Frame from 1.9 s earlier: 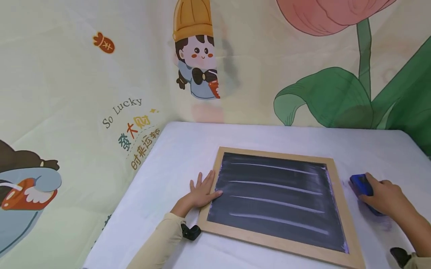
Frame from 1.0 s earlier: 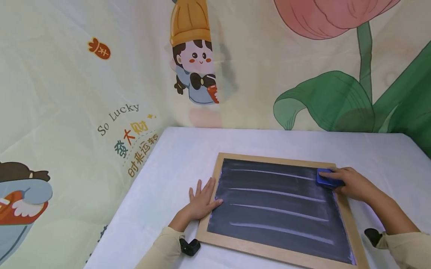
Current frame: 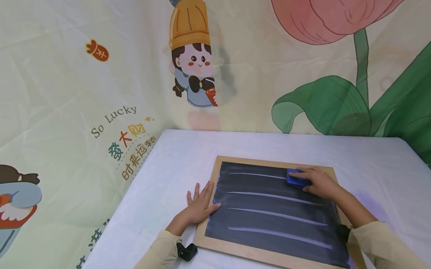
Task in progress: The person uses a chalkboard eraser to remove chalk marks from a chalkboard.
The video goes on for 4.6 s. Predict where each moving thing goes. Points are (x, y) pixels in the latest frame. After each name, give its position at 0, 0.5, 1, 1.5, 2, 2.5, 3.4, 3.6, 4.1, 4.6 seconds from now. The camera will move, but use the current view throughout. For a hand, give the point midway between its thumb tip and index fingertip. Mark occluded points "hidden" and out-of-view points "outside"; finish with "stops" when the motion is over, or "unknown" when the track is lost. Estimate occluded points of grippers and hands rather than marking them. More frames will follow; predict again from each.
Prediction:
blue chalkboard eraser: (300, 178) (286, 176) (271, 175) (255, 174) (237, 174) (228, 175) (236, 176) (255, 177) (307, 181) (309, 182)
right hand: (296, 182) (282, 181) (268, 179) (251, 179) (234, 179) (225, 179) (234, 181) (252, 181) (301, 187) (306, 186)

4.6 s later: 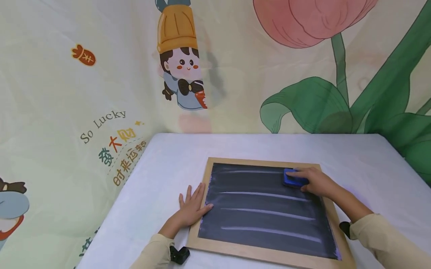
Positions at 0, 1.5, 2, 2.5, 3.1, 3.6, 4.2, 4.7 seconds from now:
blue chalkboard eraser: (296, 178) (298, 201) (276, 196) (245, 192) (214, 189) (217, 187) (258, 189) (299, 195)
right hand: (293, 182) (295, 206) (272, 202) (241, 198) (211, 194) (212, 193) (254, 195) (294, 200)

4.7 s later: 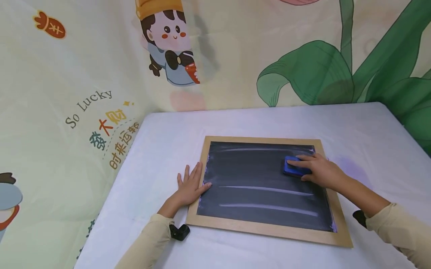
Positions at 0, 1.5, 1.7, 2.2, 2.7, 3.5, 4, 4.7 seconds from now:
blue chalkboard eraser: (297, 167) (303, 185) (301, 185) (286, 183) (249, 182) (214, 181) (243, 181) (300, 180)
right hand: (292, 172) (306, 193) (306, 193) (289, 189) (253, 187) (215, 186) (245, 186) (303, 186)

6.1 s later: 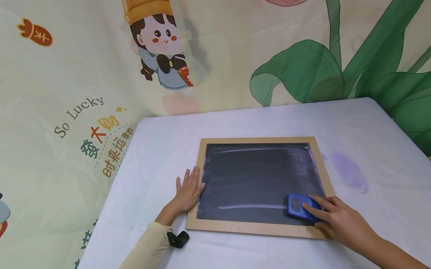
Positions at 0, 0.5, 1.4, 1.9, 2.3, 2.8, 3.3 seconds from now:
blue chalkboard eraser: (304, 208) (280, 204) (226, 201) (208, 200) (212, 199) (254, 202) (306, 200)
right hand: (306, 216) (283, 211) (227, 207) (210, 207) (215, 206) (256, 207) (306, 208)

